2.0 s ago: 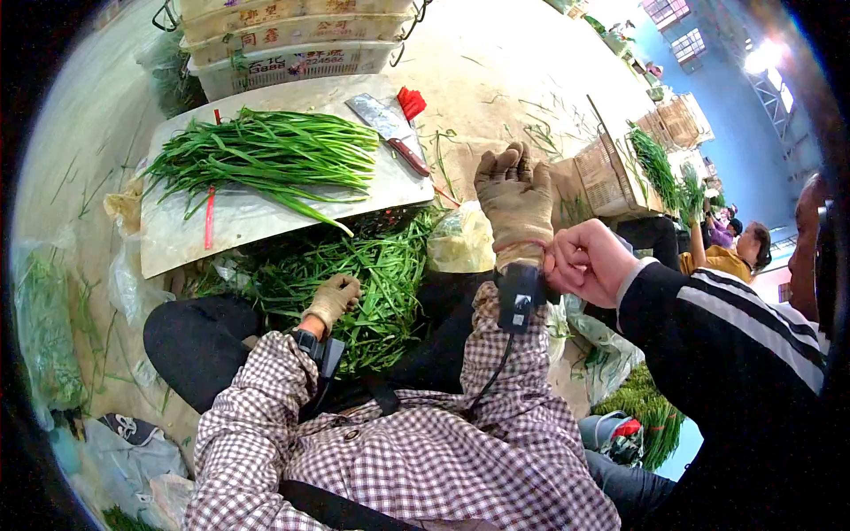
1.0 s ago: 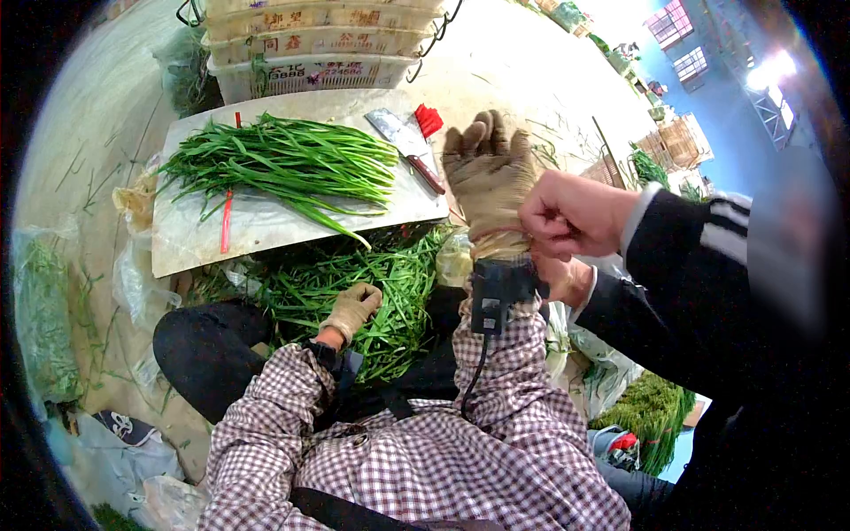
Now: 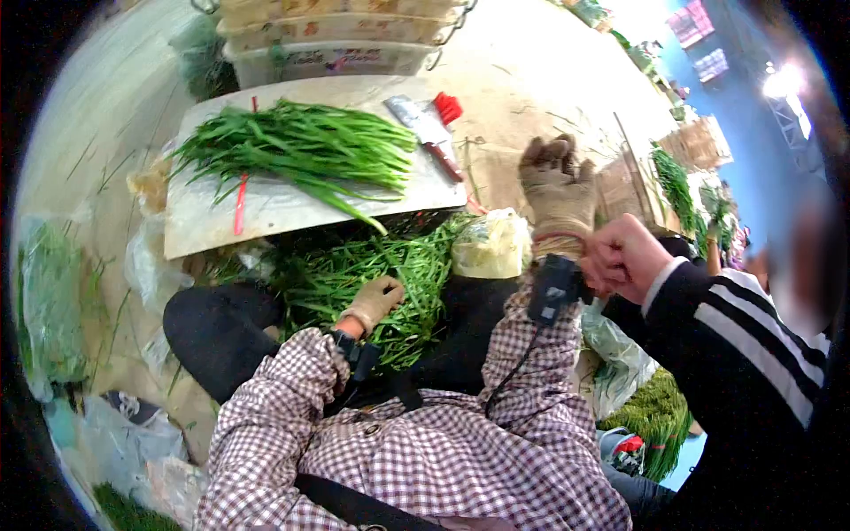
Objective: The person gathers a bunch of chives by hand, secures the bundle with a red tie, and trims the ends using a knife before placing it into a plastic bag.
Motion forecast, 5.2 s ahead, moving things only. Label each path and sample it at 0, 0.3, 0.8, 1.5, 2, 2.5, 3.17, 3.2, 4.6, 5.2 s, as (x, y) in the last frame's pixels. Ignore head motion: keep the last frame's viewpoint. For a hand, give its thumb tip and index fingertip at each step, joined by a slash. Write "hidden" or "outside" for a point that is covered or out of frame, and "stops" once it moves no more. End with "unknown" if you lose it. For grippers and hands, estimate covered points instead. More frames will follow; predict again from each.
large bunch of green chives: (300, 147) (300, 147) (300, 147) (300, 147) (300, 147) (300, 147) (290, 158) (287, 158) (368, 76) (135, 261)
left hand: (401, 289)/(400, 286) (397, 292)/(396, 294) (395, 291)/(398, 295) (396, 284)/(398, 290) (390, 281)/(395, 284) (365, 256)/(370, 253) (322, 176)/(327, 187) (322, 172)/(328, 184) (401, 133)/(387, 85) (94, 274)/(99, 262)
right hand: (594, 249)/(625, 260) (589, 248)/(616, 258) (585, 271)/(579, 263) (592, 164)/(580, 149) (573, 174)/(561, 158) (551, 161)/(532, 150) (349, 134)/(365, 110) (345, 134)/(362, 113) (401, 90)/(377, 91) (385, 287)/(386, 279)

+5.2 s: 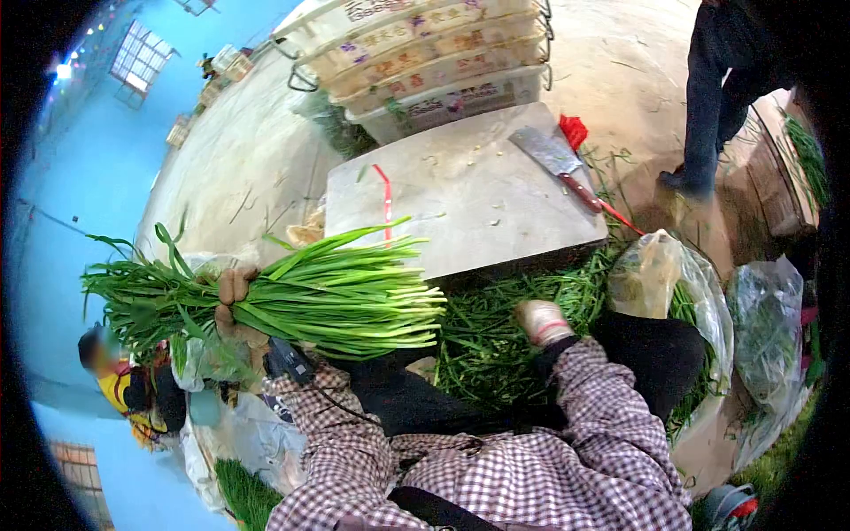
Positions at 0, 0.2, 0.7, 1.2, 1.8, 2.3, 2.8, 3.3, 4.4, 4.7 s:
large bunch of green chives: (272, 297) (271, 309) (267, 305) (276, 285) (292, 282) (294, 257) (276, 256) (269, 264) (272, 230) (396, 211)
left hand: (225, 310)/(231, 302) (211, 328)/(191, 291) (207, 316)/(212, 302) (222, 301)/(229, 285) (235, 289)/(247, 275) (225, 254)/(240, 246) (212, 246)/(224, 238) (195, 260)/(210, 247) (270, 219)/(294, 202) (376, 162)/(398, 168)
right hand: (519, 320)/(522, 312) (505, 304)/(507, 278) (519, 331)/(525, 323) (347, 305)/(349, 322) (383, 337)/(369, 326) (498, 333)/(494, 300) (404, 294)/(415, 283) (495, 292)/(495, 281) (456, 342)/(450, 237) (496, 206)/(496, 186)

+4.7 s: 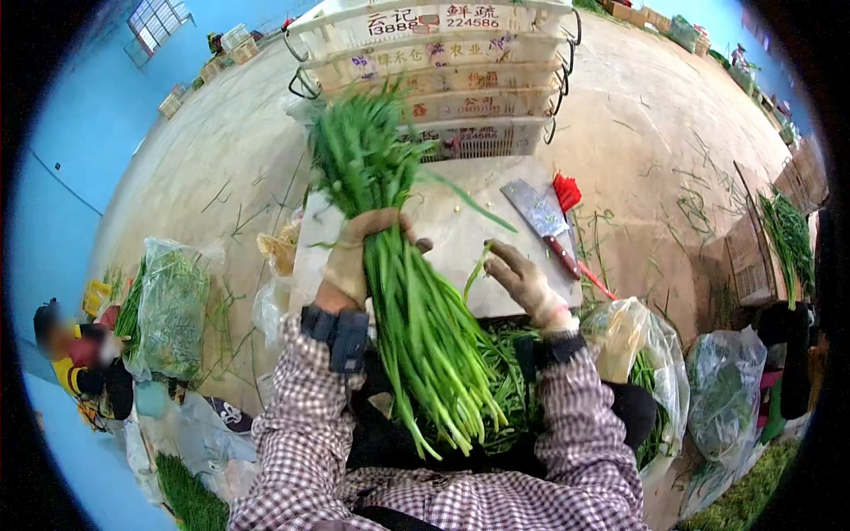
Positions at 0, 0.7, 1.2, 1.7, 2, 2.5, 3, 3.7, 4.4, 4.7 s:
large bunch of green chives: (396, 272) (338, 230) (457, 234) (452, 235) (447, 231) (448, 197) (465, 166) (305, 264) (300, 259) (305, 256)
left hand: (382, 213)/(402, 224) (316, 210)/(344, 208) (457, 190)/(448, 197) (417, 269)/(416, 268) (466, 236)/(462, 251) (474, 268)/(460, 226) (483, 272)/(474, 231) (350, 248)/(361, 244) (352, 267)/(342, 266) (356, 233)/(350, 217)
right hand: (487, 269)/(489, 245) (483, 312)/(471, 299) (481, 251)/(490, 241) (497, 258)/(520, 256) (457, 265)/(470, 257) (454, 274)/(475, 233) (467, 253)/(466, 229) (350, 265)/(341, 233) (366, 263)/(351, 233) (368, 265)/(360, 230)

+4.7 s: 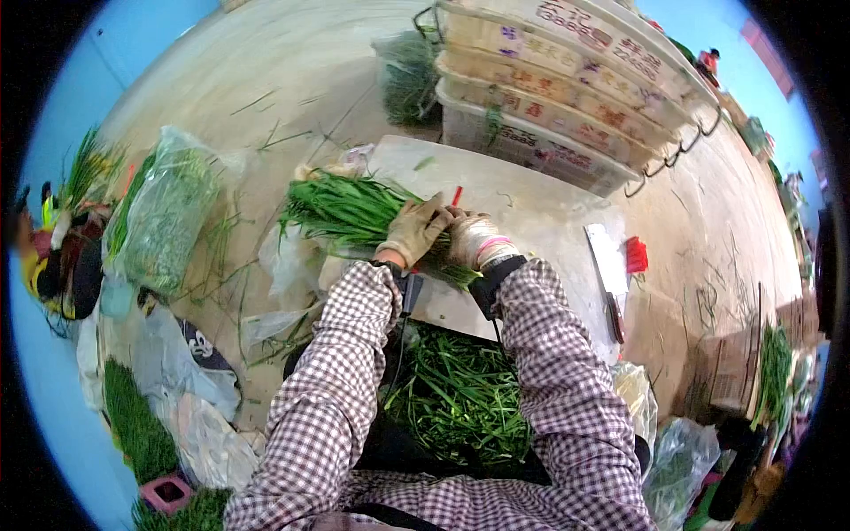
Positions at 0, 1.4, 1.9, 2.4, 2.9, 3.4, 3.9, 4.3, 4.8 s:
large bunch of green chives: (375, 219) (366, 215) (388, 220) stops
left hand: (449, 218)/(443, 194) (421, 243)/(449, 196) (421, 247)/(444, 216) (425, 256)/(446, 217) (420, 253)/(444, 211) (425, 265)/(454, 213) (426, 256)/(448, 240) (426, 250)/(433, 248) (430, 251)/(430, 248)
right hand: (443, 256)/(445, 211) (406, 298)/(400, 278) (401, 302)/(402, 269) (466, 275)/(469, 262) (526, 223)/(521, 220) (492, 249)/(486, 243) (496, 264)/(492, 252) (485, 262)/(480, 250) (481, 250)/(481, 242)

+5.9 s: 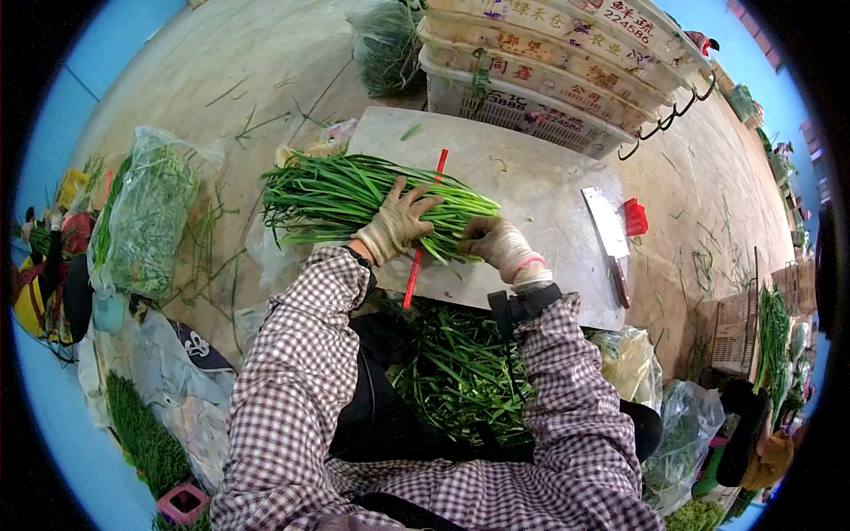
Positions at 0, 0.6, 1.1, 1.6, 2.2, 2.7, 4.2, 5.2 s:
left hand: (422, 236)/(416, 232) (419, 239)/(427, 223) (424, 234)/(430, 227) (418, 237)/(430, 233) (418, 237)/(441, 213) (414, 247)/(443, 203) stops
right hand: (464, 245)/(467, 237) (527, 328)/(526, 309) (488, 205)/(483, 195) (484, 208)/(478, 198) (475, 212)/(469, 197) (478, 195)/(481, 192) (485, 228)/(488, 221) (567, 248)/(559, 248)

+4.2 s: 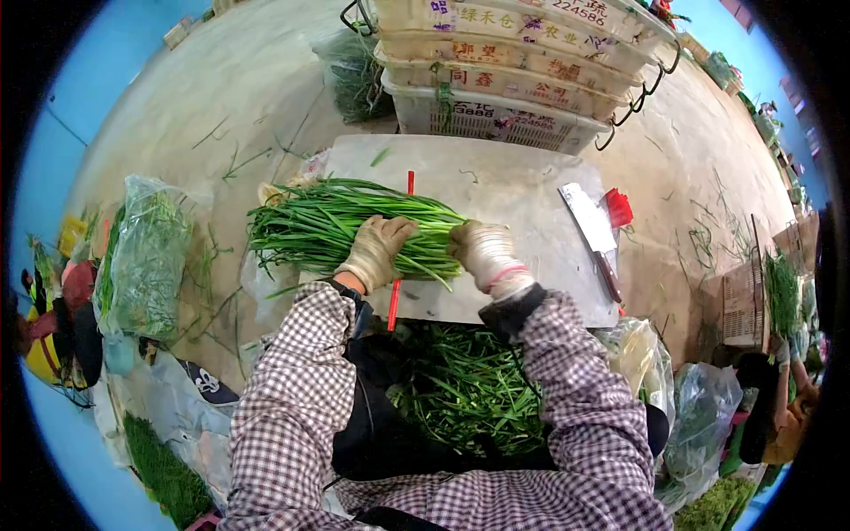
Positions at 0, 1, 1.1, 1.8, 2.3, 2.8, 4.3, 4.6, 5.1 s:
large bunch of green chives: (359, 231) (364, 231) (364, 231) (369, 226) (388, 231) stops
yellowish translucent plastic bag: (636, 357) (636, 357) (636, 357) (636, 357) (636, 357) (636, 357) (631, 400) (665, 381) (674, 370)
single chive scrap: hidden (563, 262) (607, 294) hidden hidden hidden hidden hidden hidden
small handful of chives: hidden hidden hidden hidden hidden (650, 405) (658, 383) (647, 370) hidden
left hand: (400, 275)/(412, 223) (400, 273)/(414, 221) (400, 271)/(413, 221) (401, 280)/(409, 213) (395, 271)/(411, 206) (661, 361)/(669, 327) (649, 339)/(645, 324) (692, 311)/(694, 307) (690, 317)/(687, 311)
right hand: (456, 244)/(459, 237) (537, 255)/(531, 255) (573, 287)/(562, 286) (463, 232)/(481, 218) (552, 216)/(571, 193) (664, 390)/(663, 385) (657, 396)/(658, 381) (649, 384)/(648, 373) (630, 334)/(632, 331)

